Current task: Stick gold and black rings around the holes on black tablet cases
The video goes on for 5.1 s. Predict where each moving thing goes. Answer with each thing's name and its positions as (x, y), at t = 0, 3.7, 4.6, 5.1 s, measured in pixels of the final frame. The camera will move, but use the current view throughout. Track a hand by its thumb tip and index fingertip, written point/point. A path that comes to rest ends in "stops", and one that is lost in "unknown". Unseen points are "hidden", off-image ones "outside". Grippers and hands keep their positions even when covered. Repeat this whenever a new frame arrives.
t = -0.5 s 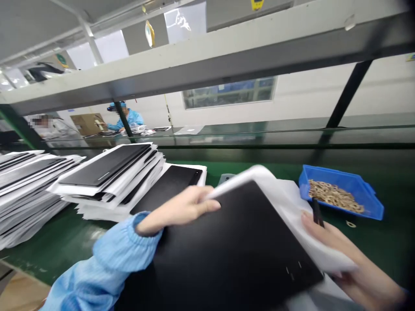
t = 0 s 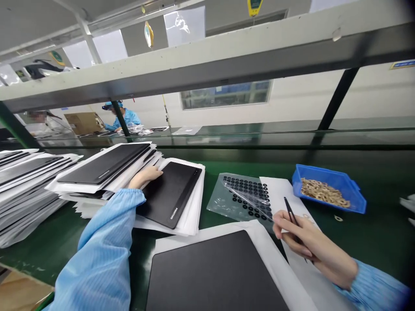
black tablet case on white liner: (170, 193) (158, 185) (191, 172) (191, 172)
black tweezers: (295, 225) (182, 177) outside outside
left hand: (166, 167)/(164, 166) (130, 190)/(131, 185) (320, 309)/outside (317, 308)/outside
right hand: (269, 211)/(278, 232) (180, 172)/(180, 174) outside outside

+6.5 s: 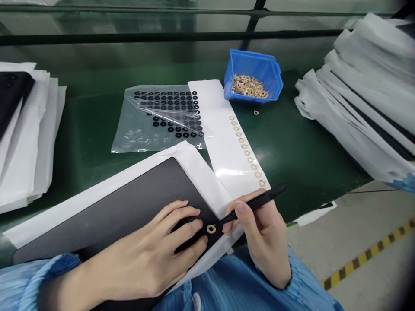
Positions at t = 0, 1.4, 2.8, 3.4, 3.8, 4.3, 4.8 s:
black tweezers: (253, 204) (272, 217) (303, 15) (174, 134) (165, 138) (158, 114) (177, 97)
clear plastic sheet of black rings: (162, 117) (162, 117) (162, 117) (162, 117) (162, 117) (151, 100) (146, 103)
left hand: (192, 253)/(207, 243) (197, 250)/(215, 231) (190, 231)/(204, 230) (197, 225)/(197, 223) (187, 226)/(193, 227) (159, 138)/(164, 166) (163, 118)/(167, 124)
right hand: (238, 202)/(235, 210) (244, 217)/(245, 216) (288, 15)/(290, 20) (175, 139)/(177, 140) (164, 145)/(168, 145) (158, 123)/(165, 131) (171, 109)/(170, 115)

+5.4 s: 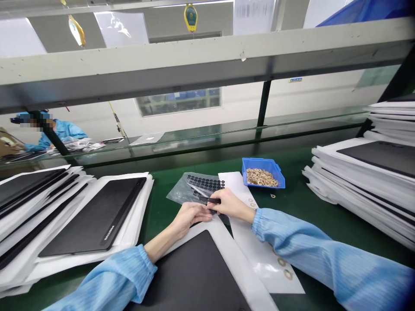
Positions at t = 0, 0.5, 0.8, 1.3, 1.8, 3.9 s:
black tablet case on white liner: (191, 278) (191, 278) (191, 278) outside outside hidden
black tweezers: (211, 200) (208, 205) (221, 194) (256, 298) (250, 298) hidden
left hand: (208, 203)/(210, 207) (209, 204)/(211, 207) (209, 202)/(209, 212) (205, 245)/(192, 252) (206, 243)/(194, 251) (239, 228)/(242, 214)
right hand: (210, 205)/(213, 211) (211, 209)/(210, 211) (215, 204)/(218, 210) outside outside outside

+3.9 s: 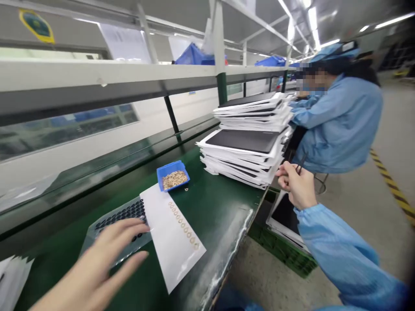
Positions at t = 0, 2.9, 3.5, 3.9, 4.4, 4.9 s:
black tweezers: (300, 166) (202, 274) (181, 187) (182, 187) (159, 200) (147, 255)
white backing sheet with gold rings: (172, 233) (172, 233) (186, 230) (180, 231) (151, 229) (151, 229)
small gold ring: hidden hidden hidden hidden (149, 230) outside
left hand: (137, 249)/(143, 231) outside/(47, 308) (178, 238)/(180, 217) (180, 237)/(182, 215) (168, 228)/(169, 216) outside
right hand: (284, 159)/(283, 170) (205, 265)/(188, 270) (169, 189)/(176, 192) (173, 192)/(178, 193) (148, 204)/(157, 209) (130, 268)/(149, 268)

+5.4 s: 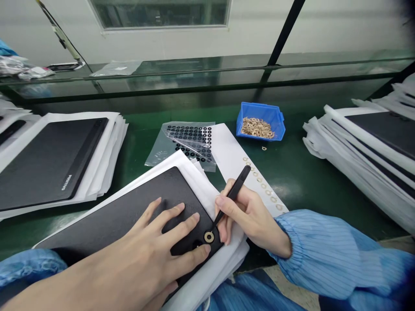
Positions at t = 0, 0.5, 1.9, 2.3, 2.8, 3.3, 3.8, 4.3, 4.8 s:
black tweezers: (232, 195) (231, 196) (250, 207) (255, 214) (290, 96) (263, 88) (206, 150) (206, 142) (205, 149)
clear plastic sheet of black rings: (183, 144) (183, 144) (183, 144) (183, 144) (183, 144) (183, 144) (183, 144) (180, 129) (174, 134)
left hand: (164, 260)/(214, 251) (169, 261)/(217, 251) (181, 261)/(216, 244) (159, 263)/(208, 245) (167, 248)/(202, 217) (183, 224)/(205, 200) (173, 160)/(173, 164) (190, 143)/(194, 160) (182, 141)/(185, 144)
right hand: (214, 196)/(222, 204) (214, 196)/(224, 205) (225, 217)/(229, 221) (221, 224)/(230, 227) (270, 96)/(274, 105) (254, 96)/(247, 99) (208, 161)/(208, 160) (206, 144)/(206, 145) (200, 154)/(203, 157)

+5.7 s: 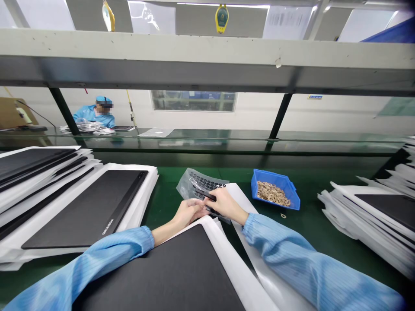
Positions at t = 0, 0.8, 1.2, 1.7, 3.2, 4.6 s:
black tweezers: (207, 195) (228, 194) (262, 300) (255, 296) outside outside
clear plastic sheet of black rings: (202, 190) (203, 196) stops
right hand: (208, 200)/(206, 206) (219, 207)/(222, 213) outside outside (252, 310)/outside (255, 310)/outside

